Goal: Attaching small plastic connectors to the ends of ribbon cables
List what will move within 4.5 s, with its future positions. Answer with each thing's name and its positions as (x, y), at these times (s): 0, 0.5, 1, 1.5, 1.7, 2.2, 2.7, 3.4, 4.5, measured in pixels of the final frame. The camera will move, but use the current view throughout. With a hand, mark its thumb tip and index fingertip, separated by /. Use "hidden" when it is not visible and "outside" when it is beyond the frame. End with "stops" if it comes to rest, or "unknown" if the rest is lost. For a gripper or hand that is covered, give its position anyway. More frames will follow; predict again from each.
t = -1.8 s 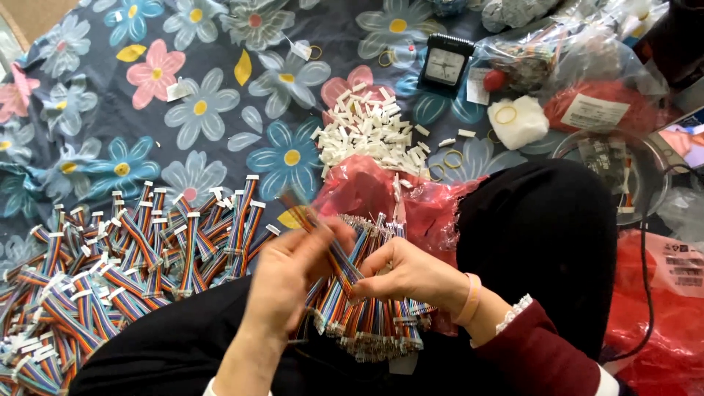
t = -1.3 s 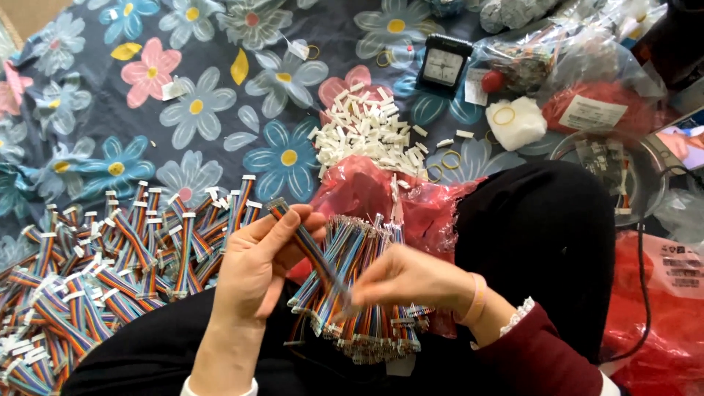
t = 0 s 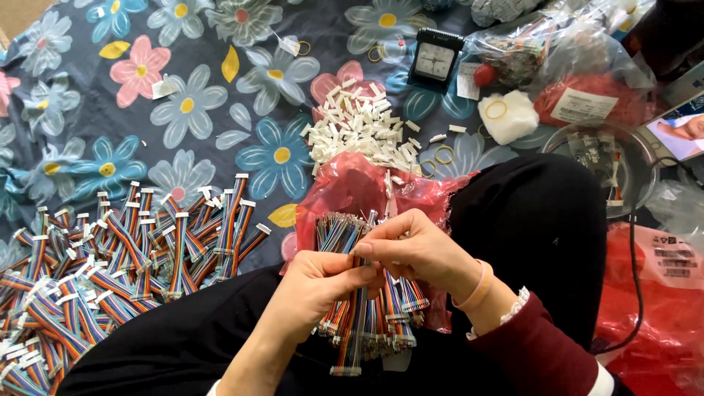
rainbow ribbon cable: (354, 314) (349, 314) (337, 310) (337, 309) (339, 306) (328, 303) (324, 307) (321, 302) (292, 308)
handful of white plastic connectors: (395, 259) (393, 259) (391, 258) (383, 267) (384, 262) (388, 249) (380, 261) (387, 261) (395, 257)
left hand: (376, 271)/(382, 285) (370, 260)/(383, 274) (363, 260)/(371, 269) (366, 261)/(379, 267) (366, 262)/(375, 274) (350, 260)/(359, 264) (350, 272)/(359, 267) (346, 271)/(354, 271) (344, 283)/(349, 287)
right hand: (358, 246)/(359, 262) (358, 236)/(359, 250) (356, 229)/(347, 249) (352, 247)/(346, 258) (354, 239)/(346, 255) (374, 223)/(336, 225) (357, 251)/(338, 240) (354, 265)/(343, 252) (362, 268)/(348, 259)

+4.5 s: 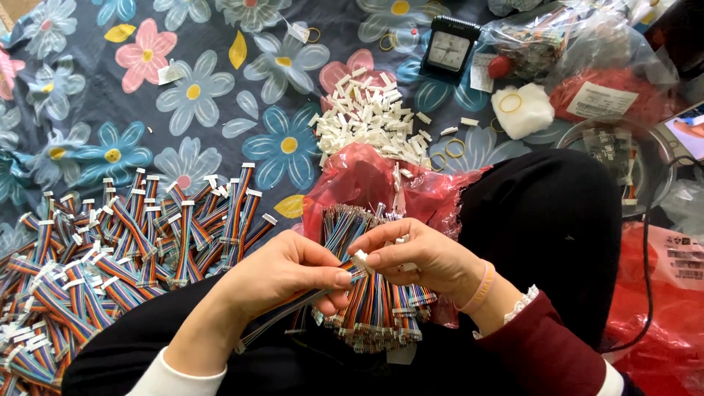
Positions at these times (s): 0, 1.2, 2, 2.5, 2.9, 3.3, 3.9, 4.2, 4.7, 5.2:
rainbow ribbon cable: (299, 301) (290, 300) (293, 302) (297, 294) (297, 291) (293, 277) (245, 220) stops
rainbow ribbon cable: hidden hidden hidden hidden hidden hidden (316, 258) (317, 264) (252, 297) (332, 216)
handful of white plastic connectors: (404, 253) (398, 250) (389, 248) (391, 246) (388, 254) (393, 243) (402, 232) (396, 237) hidden hidden
small white plastic connector: (361, 260) (355, 259) (355, 261) (356, 254) (355, 261) (357, 246) (262, 183) stops
left hand: (353, 278)/(357, 282) (346, 280)/(347, 283) (350, 282)/(349, 292) (345, 274)/(351, 284) (346, 275)/(352, 290) (346, 259)/(342, 270) (250, 230)/(237, 198) (305, 316)/(293, 320) (237, 308)/(247, 293) (353, 262)/(358, 239)
right hand: (370, 263)/(356, 253) (365, 269)/(353, 253) (358, 267)/(355, 259) (355, 259)/(357, 254) (351, 261)/(353, 256) (357, 252)/(356, 247) (372, 214)/(372, 215) (374, 209)/(369, 218) (355, 239)/(343, 253) (342, 283)/(350, 295)

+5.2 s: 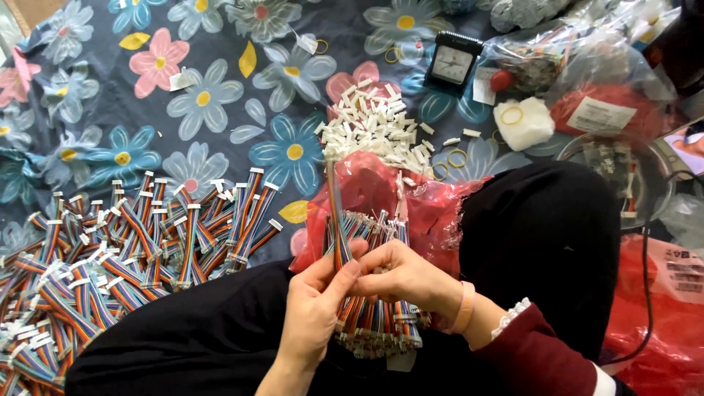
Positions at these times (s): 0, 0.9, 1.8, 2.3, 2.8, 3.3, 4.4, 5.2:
rainbow ribbon cable: (338, 220) (311, 240) (350, 309) (351, 314) (350, 311) (355, 308) (351, 303) (343, 301)
left hand: (357, 265)/(363, 243) (308, 228)/(314, 217) (367, 269)/(370, 284) (371, 275)/(372, 293) (368, 274)/(373, 285) (370, 271)/(379, 283) (370, 262)/(375, 282) (358, 264)/(363, 263)
right hand: (346, 286)/(354, 298) (346, 289)/(355, 299) (361, 245)/(355, 255) (357, 250)/(354, 259) (357, 252)/(353, 262) (353, 254)/(353, 265) (357, 248)/(356, 258) (366, 240)/(371, 256)

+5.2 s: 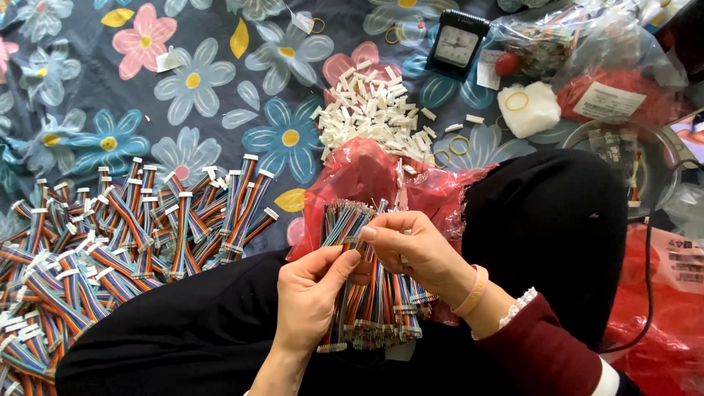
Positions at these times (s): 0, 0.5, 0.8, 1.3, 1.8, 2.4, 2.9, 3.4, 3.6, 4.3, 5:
rainbow ribbon cable: (341, 295) (341, 298) (345, 298) (339, 293) (341, 294) (342, 292) (327, 305) (321, 305) (322, 302) (298, 302) (290, 302)
handful of white plastic connectors: (405, 260) (405, 261) (406, 260) (404, 261) (402, 261) (391, 262) (383, 262) (378, 244) (387, 247) stops
left hand: (357, 256)/(362, 255) (357, 258)/(362, 257) (356, 259)/(363, 256) (356, 255)/(362, 252) (355, 255)/(358, 249) (357, 253)/(365, 258) (355, 274)/(363, 278) (359, 278)/(366, 284) (360, 278)/(368, 286) (346, 278)/(350, 284) (345, 278)/(347, 285)
right hand: (365, 231)/(371, 248) (366, 233)/(370, 249) (367, 234)/(371, 248) (362, 237)/(361, 251) (366, 234)/(357, 256) (362, 223)/(345, 243) (355, 242)/(338, 237) (355, 253)/(345, 246) (356, 260)/(350, 263) (365, 263)/(352, 253) (360, 264)/(352, 256)

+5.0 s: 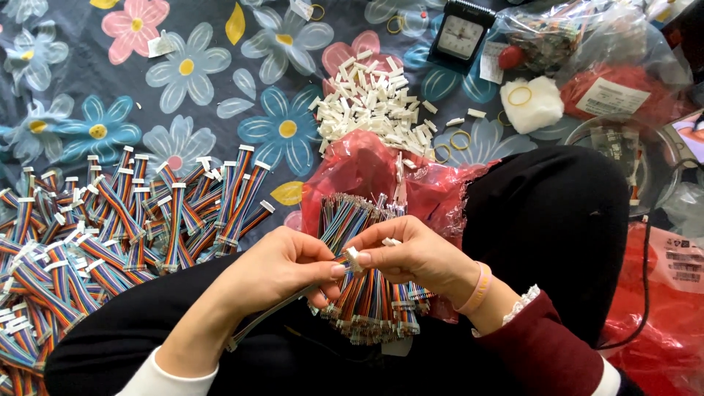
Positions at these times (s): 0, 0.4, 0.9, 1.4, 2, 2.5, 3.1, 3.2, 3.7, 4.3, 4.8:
rainbow ribbon cable: (288, 299) (293, 301) (290, 272) (303, 261) (300, 265) (300, 268) (236, 189) (235, 195) stops
rainbow ribbon cable: hidden hidden hidden hidden hidden hidden (317, 247) (317, 247) (321, 245) (340, 253) (343, 255)
handful of white plastic connectors: (391, 243) (387, 244) (384, 241) (397, 229) (395, 230) (392, 233) (414, 224) (417, 223) (417, 215) (412, 219) (408, 221)
small white plastic connector: (353, 255) (351, 253) (340, 248) (358, 233) (357, 232) (354, 234) (261, 162) (246, 150) stops
left hand: (345, 275)/(346, 282) (349, 272)/(349, 282) (342, 261)/(340, 279) (356, 251)/(327, 268) (356, 245)/(334, 262) (353, 245)/(341, 263) (256, 199)/(262, 186) (248, 217)/(237, 197) (302, 271)/(294, 280) (339, 303)/(333, 289) (344, 313)/(346, 294)
right hand: (360, 261)/(352, 252) (351, 258)/(348, 253) (351, 251)/(352, 248) (362, 237)/(361, 237) (361, 235)/(359, 236) (357, 237)/(358, 238) (383, 201)/(378, 202) (407, 179)/(393, 187) (406, 186)/(401, 187) (401, 186)/(393, 191) (399, 185)/(387, 193)

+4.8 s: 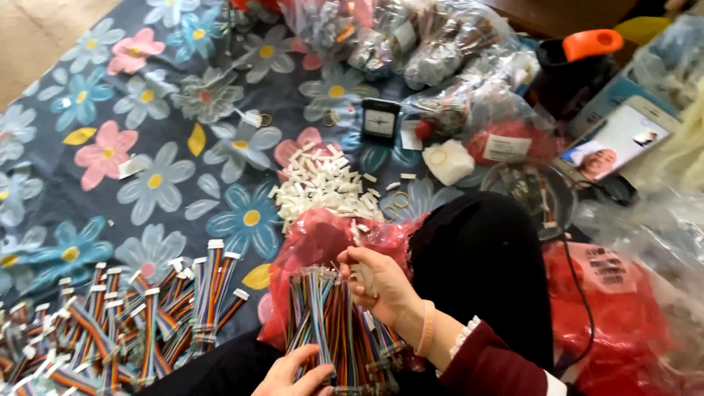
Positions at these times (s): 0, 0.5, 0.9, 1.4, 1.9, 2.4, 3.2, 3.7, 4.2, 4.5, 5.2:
rainbow ribbon cable: (318, 324) (317, 321) (319, 316) (269, 315) (232, 328) (299, 278) (315, 251) (302, 247) (304, 253) (296, 254) (285, 275)
handful of white plastic connectors: (364, 279) (364, 277) (362, 276) (361, 282) (361, 283) (355, 286) (349, 299) (353, 301) hidden hidden hidden
left hand: (330, 386)/(328, 365) (324, 379)/(322, 351) (314, 381)/(318, 348) (246, 353)/(245, 336) (194, 347)/(184, 341) (318, 328)/(322, 310) (344, 306)/(335, 284) (333, 308)/(323, 285) (319, 294)/(311, 271) (312, 292)/(320, 278) (315, 298)/(321, 287)
right hand: (350, 249)/(342, 258) (348, 247)/(341, 257) (347, 248)/(340, 257) (346, 253)/(339, 259) (346, 254)/(339, 257) (348, 260)/(337, 262) (331, 278)/(329, 280) (326, 277)/(334, 286) (321, 292)/(331, 304) (315, 305)/(335, 317) (315, 319)/(349, 316)

